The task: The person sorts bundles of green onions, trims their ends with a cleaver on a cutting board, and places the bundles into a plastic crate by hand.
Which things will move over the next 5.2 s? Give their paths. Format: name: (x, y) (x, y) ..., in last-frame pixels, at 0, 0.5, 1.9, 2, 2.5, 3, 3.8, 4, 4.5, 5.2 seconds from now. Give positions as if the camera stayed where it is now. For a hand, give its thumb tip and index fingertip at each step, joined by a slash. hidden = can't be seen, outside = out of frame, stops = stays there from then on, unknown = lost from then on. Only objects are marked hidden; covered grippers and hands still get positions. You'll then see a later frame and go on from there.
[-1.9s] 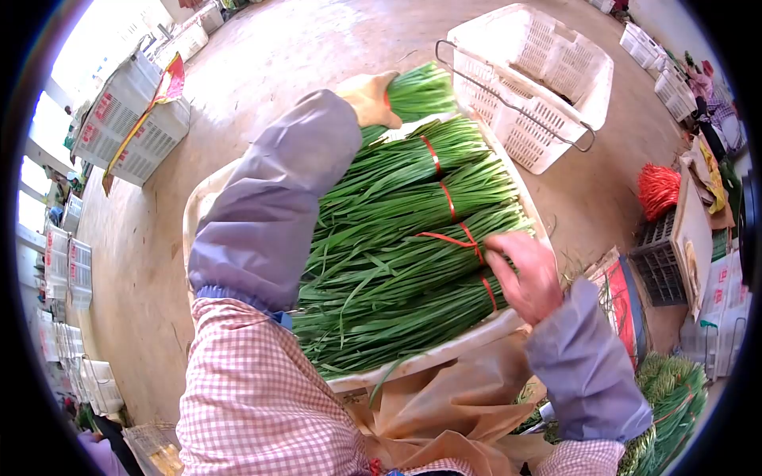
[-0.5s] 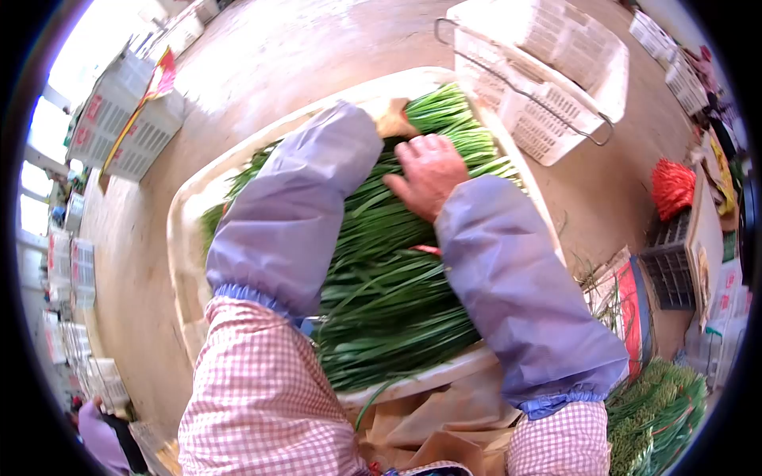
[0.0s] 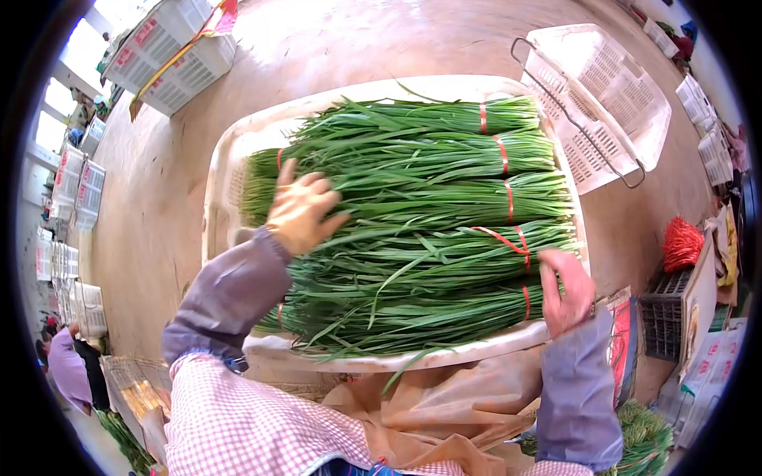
left hand: (342, 218)/(332, 206) (370, 199)/(365, 190) (364, 415)/(362, 409) (364, 414)/(364, 407) (365, 414)/(369, 401) (361, 412)/(367, 401) (356, 402)/(352, 394) (358, 407)/(354, 397) (360, 382)/(351, 378) (370, 400)/(353, 397)
right hand: (547, 264)/(547, 254) (548, 316)/(547, 309) (448, 180)/(445, 172) (442, 177)/(440, 170) (432, 178)/(434, 170) (433, 173)/(435, 177) (368, 230)/(370, 221) (365, 230)/(367, 225) (339, 360)/(328, 347) (327, 186)/(344, 146)

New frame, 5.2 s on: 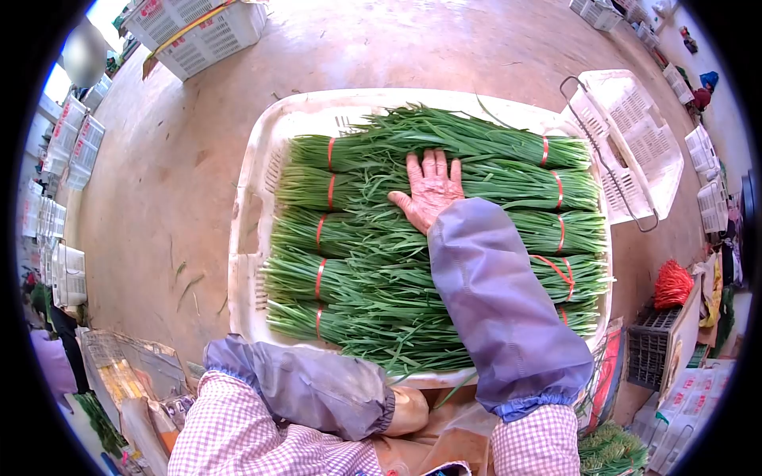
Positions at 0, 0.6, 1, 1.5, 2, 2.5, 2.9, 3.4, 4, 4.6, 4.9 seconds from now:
left hand: (404, 411)/(388, 409) (404, 426)/(396, 431) (400, 436)/(404, 430) (425, 463)/(422, 446) outside outside outside outside outside/(546, 461) (547, 462)/(554, 444) (547, 473)/(560, 454)
right hand: (393, 191)/(414, 151) (443, 144)/(460, 122) (404, 299)/(402, 275) outside outside outside outside outside (497, 474)/(530, 473) outside/(533, 473) outside

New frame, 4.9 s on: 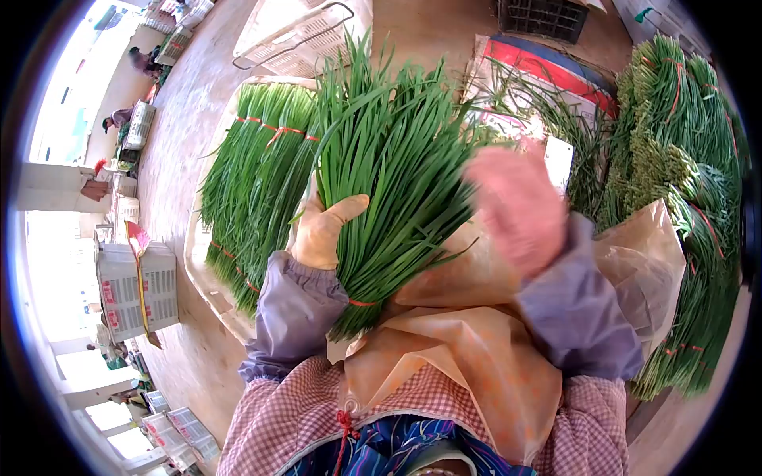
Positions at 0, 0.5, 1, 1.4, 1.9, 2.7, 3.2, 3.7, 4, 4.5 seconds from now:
green onion bundle with red tie: (387, 190) (404, 180) (405, 187) (410, 189) (398, 192) stops
left hand: (361, 200)/(364, 176) (368, 203)/(331, 160) (382, 236)/(392, 233) (384, 247)/(401, 239) (396, 250)/(401, 241) (397, 251)/(401, 242) (396, 253)/(401, 246) stops
right hand: (471, 205)/(468, 174) (412, 256)/(407, 232) (422, 272)/(425, 249) (438, 276)/(441, 258) (446, 235)/(451, 230) (441, 224)/(435, 220) (426, 233)/(424, 237) (428, 243)/(427, 238) (432, 233)/(437, 232) (488, 200)/(480, 177)

